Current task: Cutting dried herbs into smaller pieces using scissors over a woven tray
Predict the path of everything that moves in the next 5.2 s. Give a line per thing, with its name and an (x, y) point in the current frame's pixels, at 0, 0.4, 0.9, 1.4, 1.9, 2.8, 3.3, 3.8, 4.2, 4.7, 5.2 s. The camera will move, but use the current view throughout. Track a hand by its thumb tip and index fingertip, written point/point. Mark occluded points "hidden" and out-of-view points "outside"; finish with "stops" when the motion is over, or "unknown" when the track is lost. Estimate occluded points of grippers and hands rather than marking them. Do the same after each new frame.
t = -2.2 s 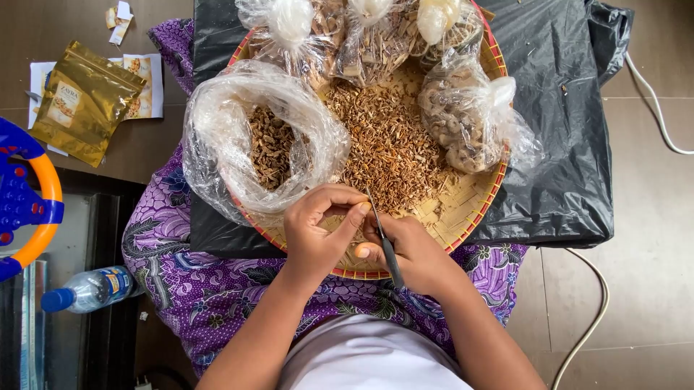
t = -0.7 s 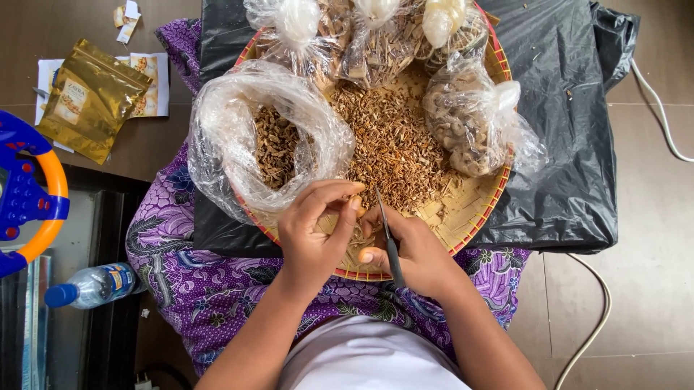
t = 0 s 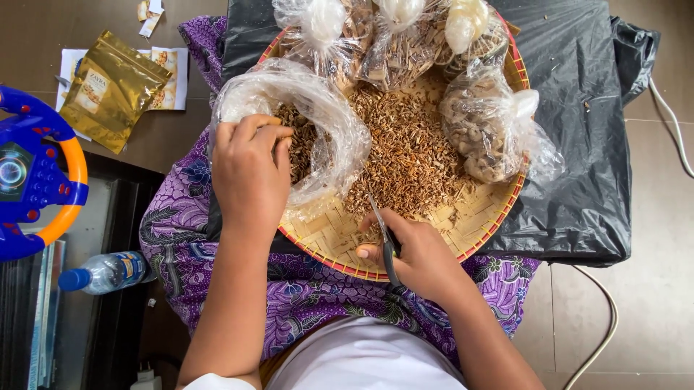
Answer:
black-handled scissors: (386, 239) (375, 216) (364, 174) (364, 175) (362, 177) (364, 178) (381, 195) (400, 218) (402, 236) (405, 239) (401, 231)
small dried herb piece: hidden hidden hidden hidden hidden (320, 132) (320, 138) (331, 144) (391, 190) (398, 201) (393, 196)
left hand: (285, 144)/(289, 136) (307, 152)/(310, 137) (303, 153)/(306, 134) (315, 165)/(324, 152) (300, 153)/(319, 138) (315, 137)/(315, 139) (311, 144)/(317, 141) (323, 148)/(325, 145) (384, 197)/(385, 193) (391, 209)/(388, 205) (386, 203)/(383, 199)
right hand: (357, 254)/(364, 230) (343, 232)/(348, 183) (344, 183)/(356, 145) (345, 182)/(355, 153) (341, 186)/(353, 154) (347, 185)/(361, 152) (347, 205)/(363, 165) (365, 226)/(372, 190) (374, 250)/(379, 227) (375, 251)/(388, 243) (376, 239)/(390, 246)

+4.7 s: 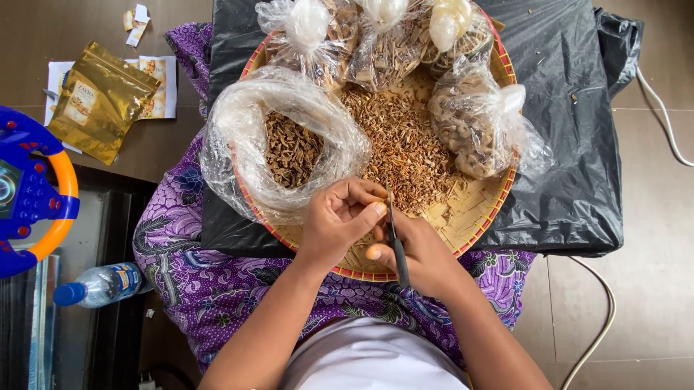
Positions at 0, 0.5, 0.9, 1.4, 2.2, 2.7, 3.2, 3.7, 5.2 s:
left hand: (380, 210)/(377, 207) (376, 204)/(373, 201) (374, 203)/(371, 201) (376, 203)/(370, 201) (376, 204)/(371, 200) (376, 204)/(373, 201) (376, 202)/(374, 201) (376, 200)/(372, 199) (290, 145)/(300, 142)

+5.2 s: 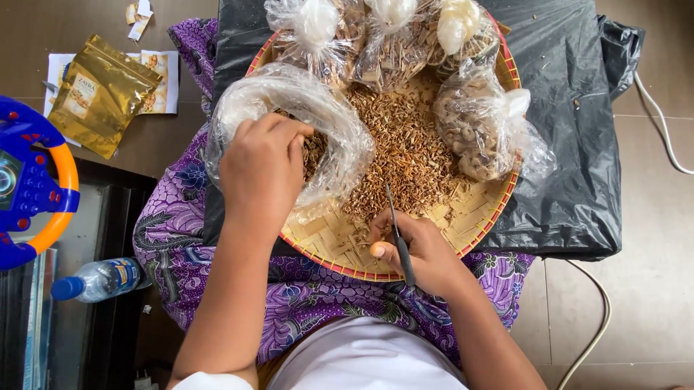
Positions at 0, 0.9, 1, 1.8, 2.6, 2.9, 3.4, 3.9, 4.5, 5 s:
black-handled scissors: (398, 236) (398, 235) (396, 236) (396, 236) (402, 231) (421, 220) (430, 214) (399, 234) (400, 235) (395, 231)
small dried herb piece: hidden (313, 136) (313, 139) (302, 141) (377, 190) (392, 197) (396, 207) (387, 191) (393, 198) (385, 193)
left hand: (297, 139)/(307, 137) (306, 142)/(305, 141) (304, 147)/(307, 146) (287, 144)/(292, 142) (367, 197)/(373, 194) (385, 198)/(385, 199) (387, 210)/(389, 212) (382, 196)/(381, 200) (388, 206)/(387, 207) (382, 198)/(380, 200)
right hand: (369, 248)/(372, 244) (369, 248)/(372, 243) (368, 248)/(371, 243) (367, 250)/(369, 242) (370, 242)/(371, 231) (389, 218)/(390, 204) (401, 207)/(398, 207) (370, 248)/(382, 235) (370, 248)/(383, 239) (374, 240)/(386, 244)

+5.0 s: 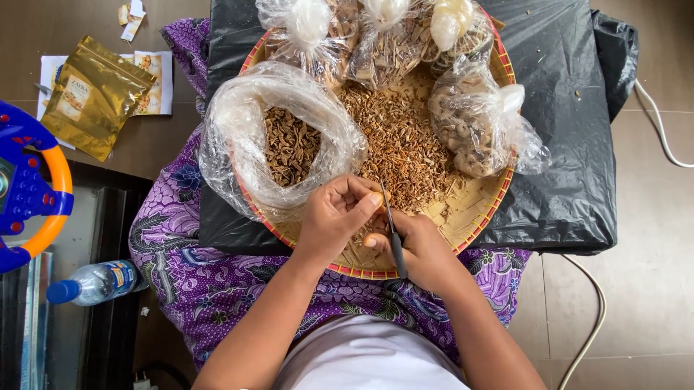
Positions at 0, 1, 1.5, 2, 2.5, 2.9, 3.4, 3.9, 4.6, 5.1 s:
small dried herb piece: hidden hidden hidden hidden hidden hidden hidden hidden (311, 139) (381, 196)
left hand: (378, 199)/(376, 201) (379, 198)/(376, 200) (380, 195)/(376, 199) (377, 193)/(373, 197) (377, 195)/(372, 198) (379, 198)/(370, 193) (293, 131)/(303, 128) (303, 142)/(301, 136) (299, 144)/(301, 137) (374, 203)/(380, 194)
right hand: (372, 242)/(383, 245) (367, 248)/(379, 250) (365, 254)/(380, 253) (366, 254)/(379, 252) (367, 252)/(378, 253) (368, 249)/(376, 255) (371, 247)/(373, 242) stops

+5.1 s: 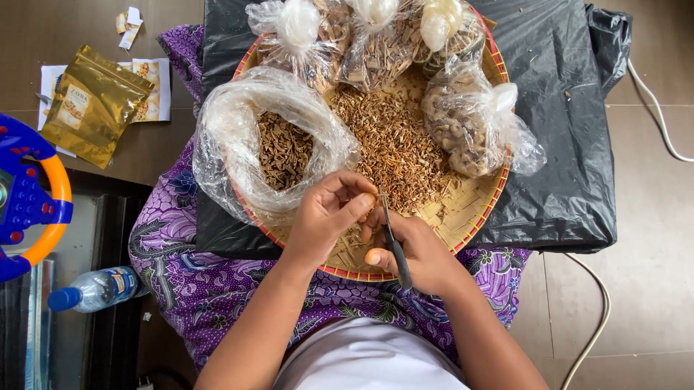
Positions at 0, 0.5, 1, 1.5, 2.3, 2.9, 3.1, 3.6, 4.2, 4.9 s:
right hand: (364, 255)/(367, 241) (369, 252)/(373, 242) (370, 245)/(377, 246) (369, 243)/(376, 246) (367, 254)/(377, 248) (368, 243)/(379, 249) (366, 256)/(380, 250) (365, 255)/(382, 254) (364, 244)/(381, 251) (369, 242)/(384, 248)

